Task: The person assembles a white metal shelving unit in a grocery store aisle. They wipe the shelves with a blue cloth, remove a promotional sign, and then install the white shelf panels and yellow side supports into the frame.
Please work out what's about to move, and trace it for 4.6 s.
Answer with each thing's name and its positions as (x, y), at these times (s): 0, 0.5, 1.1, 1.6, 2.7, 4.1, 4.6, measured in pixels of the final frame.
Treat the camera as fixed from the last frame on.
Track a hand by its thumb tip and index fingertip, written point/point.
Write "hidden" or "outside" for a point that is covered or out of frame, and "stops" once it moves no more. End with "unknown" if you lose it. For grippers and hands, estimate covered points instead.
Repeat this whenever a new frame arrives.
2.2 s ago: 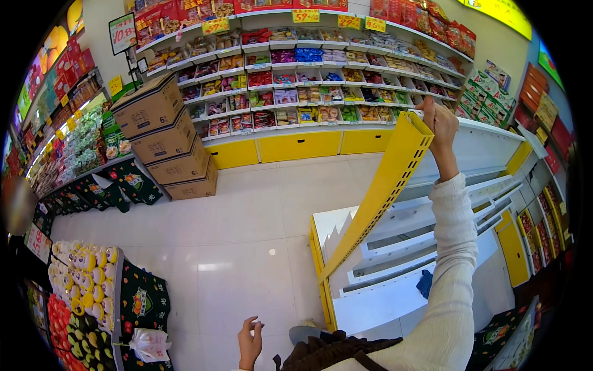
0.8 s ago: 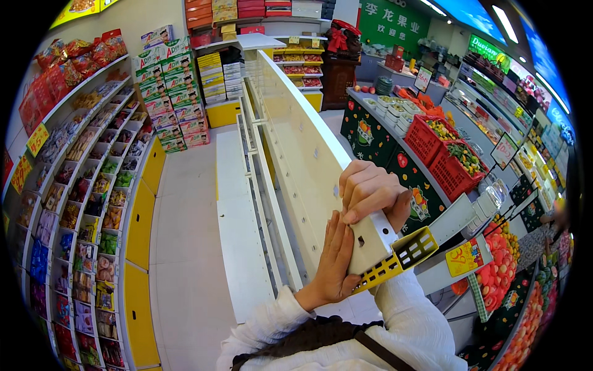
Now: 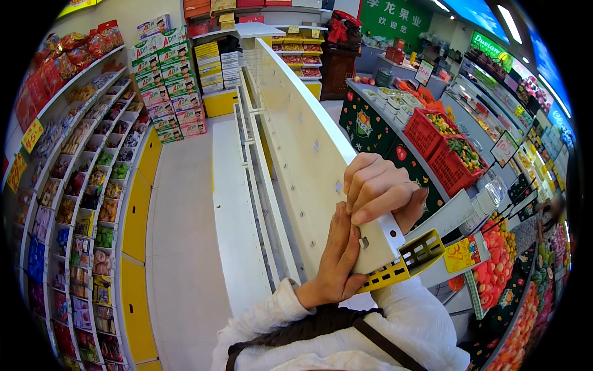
white perforated metal back panel: (310, 153) (360, 136) (360, 136) (360, 136) (334, 149) (316, 128) (316, 121)
left hand: (366, 275)/(359, 222) (203, 279)/(192, 251) (151, 276)/(148, 262) (165, 172)/(165, 161) (263, 57)/(274, 56) (261, 52)/(272, 54) (273, 44)/(272, 45)
right hand: (442, 197)/(354, 221) (474, 208)/(461, 184) (362, 183)/(382, 161) (412, 183)/(432, 188) (270, 52)/(276, 53) (308, 65)/(311, 87) (376, 126)/(386, 176)

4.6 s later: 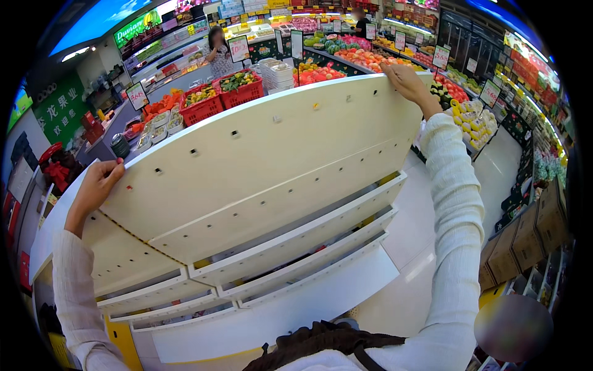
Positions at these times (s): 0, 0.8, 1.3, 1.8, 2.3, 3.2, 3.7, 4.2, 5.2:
white perforated metal back panel: (264, 153) (314, 131) (364, 115) (390, 103) (395, 102) (402, 102) (413, 115) (382, 127) (342, 173)
left hand: (123, 169)/(114, 181) (130, 146)/(127, 167) (314, 75)/(308, 70) (420, 77)/(408, 79) (426, 87)/(413, 89) (444, 107)/(432, 88) (445, 104)/(429, 94) (443, 109)/(426, 99) (238, 210)/(239, 192)
right hand: (384, 64)/(392, 78) (411, 58)/(408, 71) (440, 73)/(430, 70) (422, 107)/(416, 70) (424, 79)/(418, 76) (425, 80)/(419, 76) (418, 85)/(394, 80) (454, 105)/(429, 78) (444, 117)/(432, 106)

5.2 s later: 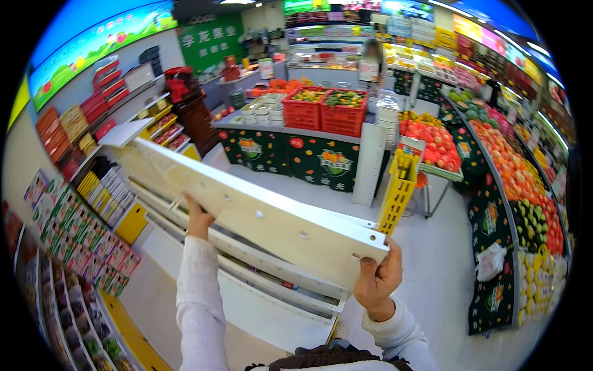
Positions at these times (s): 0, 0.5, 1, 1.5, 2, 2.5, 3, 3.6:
white perforated metal back panel: (250, 221) (247, 204) (252, 201) (225, 177) (233, 165) (223, 182) (223, 187) (184, 181)
left hand: (183, 189)/(205, 182) (186, 191)/(207, 181) (191, 193)/(208, 187) (178, 176)/(198, 174) (184, 172)/(205, 172) (173, 177)/(193, 171) (180, 192)/(200, 188) (164, 194)/(186, 183)
right hand: (363, 260)/(377, 232) (387, 241)/(396, 217) (392, 241)/(405, 218) (422, 236)/(432, 220) (448, 214)/(459, 201) (443, 264)/(451, 247) (222, 184)/(219, 140) (178, 222)/(189, 222)

